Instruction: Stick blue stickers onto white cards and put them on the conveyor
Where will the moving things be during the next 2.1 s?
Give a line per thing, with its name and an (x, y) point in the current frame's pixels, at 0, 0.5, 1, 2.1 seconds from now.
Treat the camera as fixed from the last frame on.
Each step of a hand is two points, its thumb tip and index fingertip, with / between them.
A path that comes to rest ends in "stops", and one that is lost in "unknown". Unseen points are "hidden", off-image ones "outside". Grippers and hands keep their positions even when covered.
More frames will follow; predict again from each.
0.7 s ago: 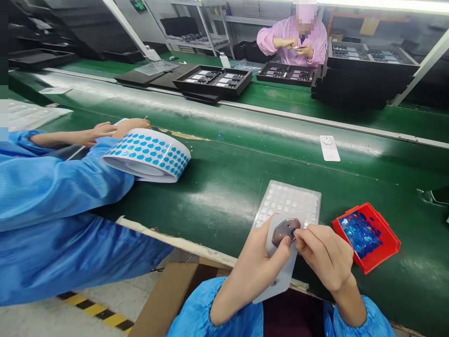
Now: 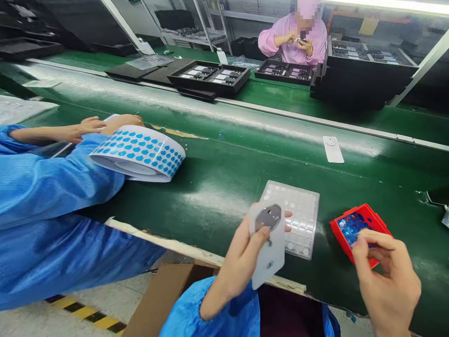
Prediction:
white card with round camera plate: (267, 243) (257, 236) (262, 239) (271, 247)
left hand: (270, 220)/(277, 210) (264, 216)/(270, 211) (269, 221)/(277, 217) (273, 229)/(279, 225)
right hand: (355, 239)/(356, 238) (360, 239)/(362, 231) (294, 252)/(291, 252) (291, 224)/(288, 222)

